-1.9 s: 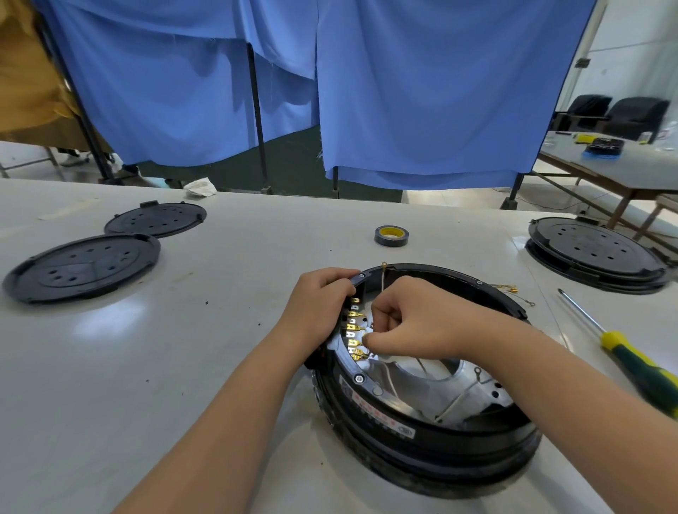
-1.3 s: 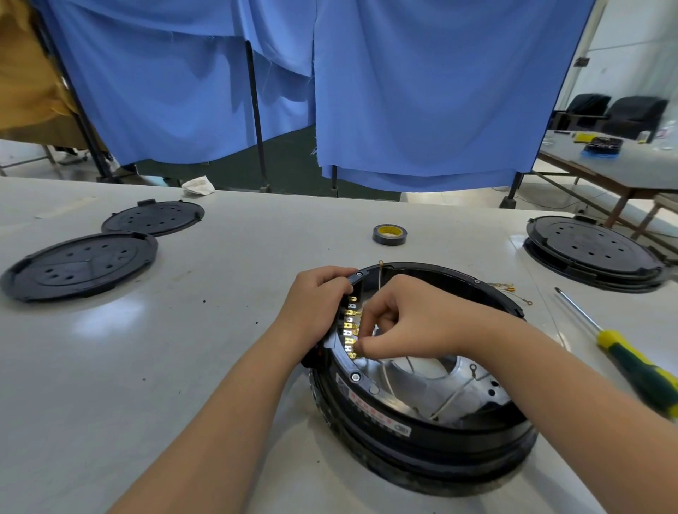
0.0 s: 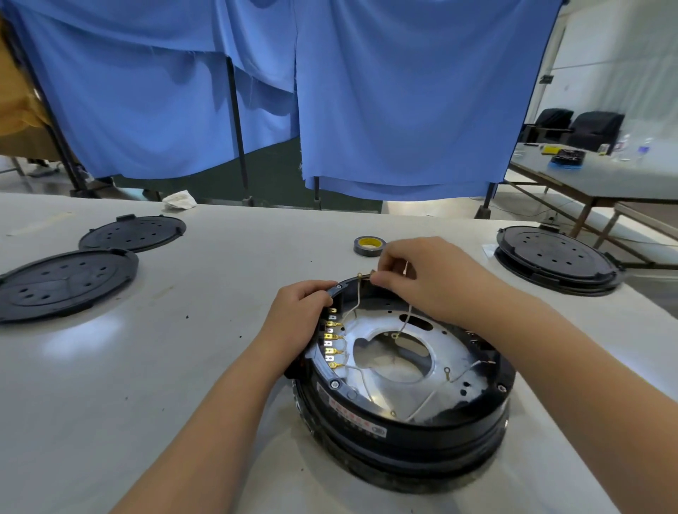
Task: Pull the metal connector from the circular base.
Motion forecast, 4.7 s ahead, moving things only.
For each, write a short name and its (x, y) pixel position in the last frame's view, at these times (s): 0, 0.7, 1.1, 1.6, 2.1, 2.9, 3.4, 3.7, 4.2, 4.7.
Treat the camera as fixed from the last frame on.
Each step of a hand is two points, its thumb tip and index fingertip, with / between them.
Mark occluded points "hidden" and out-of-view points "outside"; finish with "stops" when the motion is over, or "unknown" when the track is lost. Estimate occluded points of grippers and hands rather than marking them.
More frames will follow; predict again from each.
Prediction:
white wire with metal connectors: (409, 307) (471, 276) (468, 293) hidden hidden hidden hidden hidden hidden hidden
bunch of white wires with metal connectors: (368, 392) (368, 392) (368, 392) (368, 392) (371, 396) (358, 307) (360, 306) (400, 402) (380, 390) (378, 388)
left hand: (327, 298)/(347, 286) (326, 299)/(349, 285) (325, 297)/(349, 285) (325, 298)/(347, 285) (326, 295)/(346, 282) (328, 293)/(347, 281) (330, 293)/(348, 281) (332, 294)/(349, 282) (329, 300)/(350, 285) (341, 300)/(357, 263)
right hand: (370, 272)/(382, 279) (499, 265)/(492, 266) (480, 292)/(486, 293) (349, 324)/(352, 329) (333, 365)/(335, 368) (340, 361)/(357, 365) (340, 360)/(356, 362) (340, 365)/(350, 366) (344, 325)/(335, 328) (339, 326)/(343, 330)

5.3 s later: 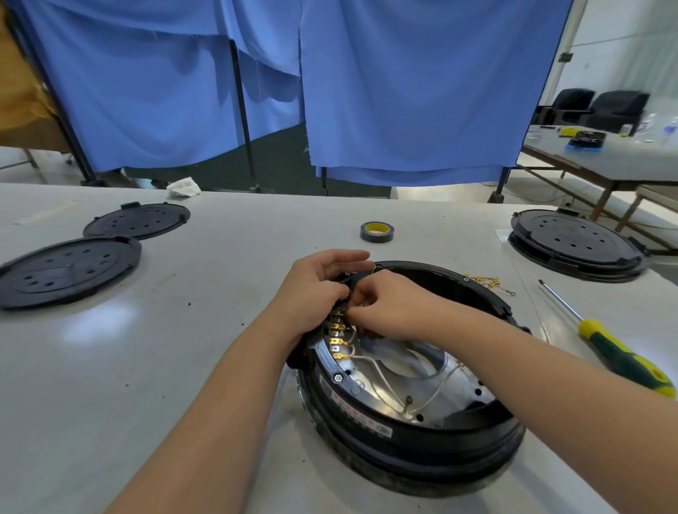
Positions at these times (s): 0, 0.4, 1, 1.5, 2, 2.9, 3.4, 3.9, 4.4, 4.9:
bunch of white wires with metal connectors: (383, 378) (383, 379) (382, 380) (383, 379) (386, 387) (379, 392) (374, 391) (381, 373) (387, 354) (394, 336)
left hand: (337, 299)/(368, 260) (339, 295)/(364, 260) (336, 288)/(362, 262) (336, 289)/(363, 264) (336, 290)/(362, 266) (337, 288)/(363, 268) (337, 288)/(363, 268) (334, 291)/(357, 264) (334, 290)/(353, 252) (333, 291)/(354, 255)
right hand: (345, 312)/(350, 318) (354, 316)/(354, 310) (337, 331)/(344, 330) (337, 323)/(347, 316) (340, 345)/(352, 348) (342, 356)/(340, 357) (339, 358)/(357, 369) (336, 356)/(362, 363) (337, 358)/(368, 360) (360, 286)/(377, 306)

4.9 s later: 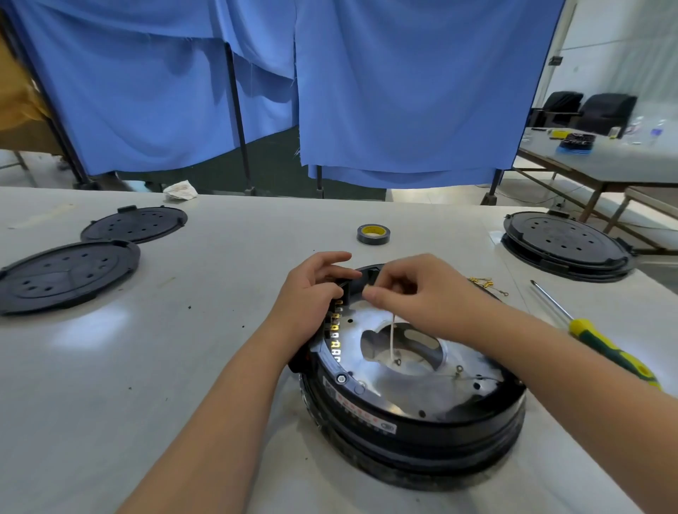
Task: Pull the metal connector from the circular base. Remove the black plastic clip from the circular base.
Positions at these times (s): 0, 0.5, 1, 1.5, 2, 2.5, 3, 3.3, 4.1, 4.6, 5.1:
black circular base: (409, 375) (410, 373) (408, 368) (410, 363) (409, 363) (408, 366) (401, 366) (403, 366) (398, 372) stops
bunch of white wires with metal connectors: (392, 337) (427, 233) (482, 243) (492, 293) hidden hidden hidden hidden hidden hidden hidden
left hand: (332, 294)/(352, 258) (332, 299)/(352, 260) (331, 298)/(351, 262) (330, 299)/(352, 264) (329, 300)/(353, 263) (332, 299)/(355, 262) (331, 292)/(353, 261) (375, 275)/(396, 259) (466, 383)/(457, 328) stops
right hand: (358, 289)/(375, 308) (440, 160)/(433, 185) (473, 171)/(475, 187) (439, 247)/(443, 259) (433, 276)/(434, 278) (459, 255)/(445, 261) (501, 263)/(458, 260) (485, 306)/(461, 277) (455, 309)/(507, 321) (469, 321)/(500, 339) (469, 319)/(507, 335)

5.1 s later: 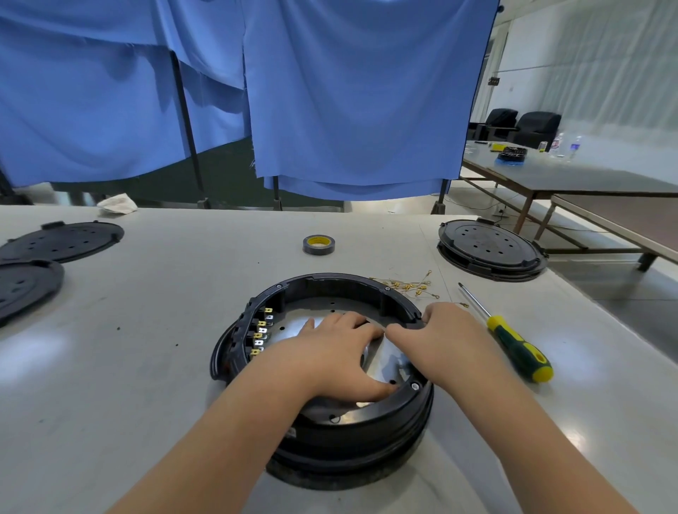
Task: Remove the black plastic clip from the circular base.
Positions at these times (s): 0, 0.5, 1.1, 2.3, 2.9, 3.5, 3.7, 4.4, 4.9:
black plastic socket clip: (415, 325) (416, 324) (417, 322) hidden (417, 330) (419, 331) (416, 315) (415, 289) (411, 310)
left hand: (393, 381)/(386, 328) (393, 379)/(386, 328) (394, 382)/(387, 328) (393, 384)/(386, 326) (405, 323)/(398, 330) (433, 308)/(418, 337) (425, 298)/(416, 327) (426, 284)/(418, 302) (411, 293)/(401, 319)
right hand: (393, 323)/(425, 335) (394, 319)/(429, 334) (391, 319)/(428, 332) (399, 313)/(400, 314) (438, 307)/(412, 305) (422, 325)/(402, 320) (421, 334)/(402, 324) (421, 335)/(399, 322) (418, 315)/(418, 281)

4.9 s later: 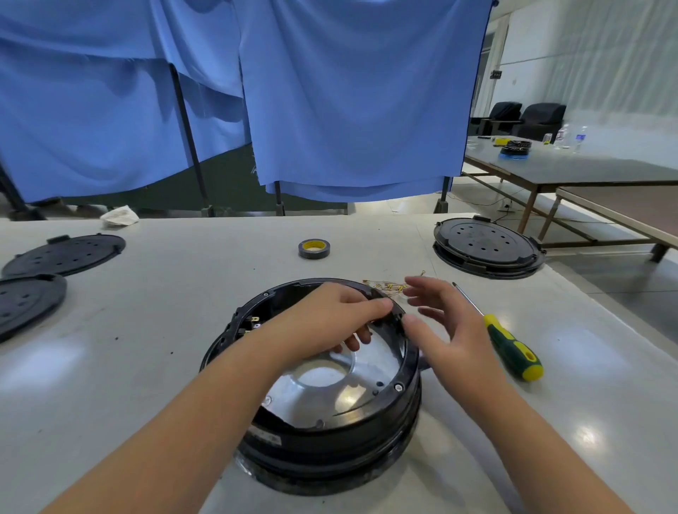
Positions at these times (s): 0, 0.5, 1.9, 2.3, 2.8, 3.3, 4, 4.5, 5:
black circular base: (316, 382) (316, 382) (325, 384) (322, 390) (320, 391) (317, 392) (320, 388) (364, 350) (352, 352)
black plastic socket clip: (393, 313) (442, 301) (411, 310) (411, 310) (411, 310) (411, 310) hidden hidden hidden
black and red rocker switch: (254, 322) (254, 322) (254, 322) (250, 331) (250, 333) (250, 332) hidden hidden (276, 352)
left hand: (395, 295)/(386, 321) (332, 285)/(330, 297) (245, 296)/(258, 317) (256, 297)/(252, 318) (258, 300)/(247, 318) (257, 299)/(248, 316) (259, 319)/(272, 307) (294, 316)/(287, 302) (277, 301)/(286, 302)
right hand: (402, 317)/(402, 282) (432, 308)/(436, 285) (266, 329)/(261, 333) (254, 330)/(249, 330) (247, 330)/(254, 342) (242, 331)/(248, 343) (396, 324)/(395, 327) (379, 271)/(383, 273) (304, 269)/(322, 297)

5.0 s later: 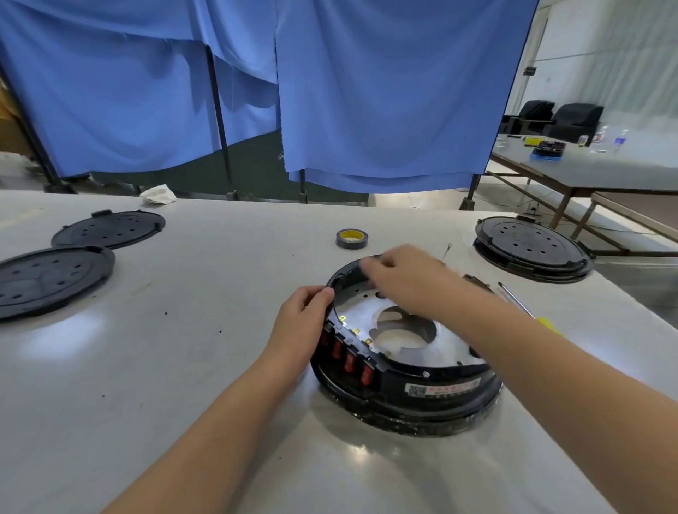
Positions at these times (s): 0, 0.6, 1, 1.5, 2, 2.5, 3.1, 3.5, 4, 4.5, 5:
black and red rocker switch: (325, 338) (326, 337) (325, 337) (326, 335) (330, 337) (336, 284) (454, 251) hidden hidden hidden hidden
left hand: (329, 288)/(336, 290) (332, 290)/(336, 293) (333, 288)/(337, 292) (327, 283)/(325, 290) (326, 342)/(322, 334) (336, 294)/(326, 292) (377, 317)/(371, 333) (381, 329)/(345, 342) (369, 318)/(336, 341) (316, 295)/(322, 265) (317, 297)/(332, 275)
right hand: (361, 258)/(375, 287) (323, 315)/(359, 324) (323, 312)/(362, 318) (339, 311)/(364, 321) (339, 316)/(368, 334) (349, 247)/(344, 268) (460, 239)/(446, 231) (497, 311)/(493, 313) (504, 274)/(489, 265) (331, 317)/(346, 341) (333, 320)/(362, 339)

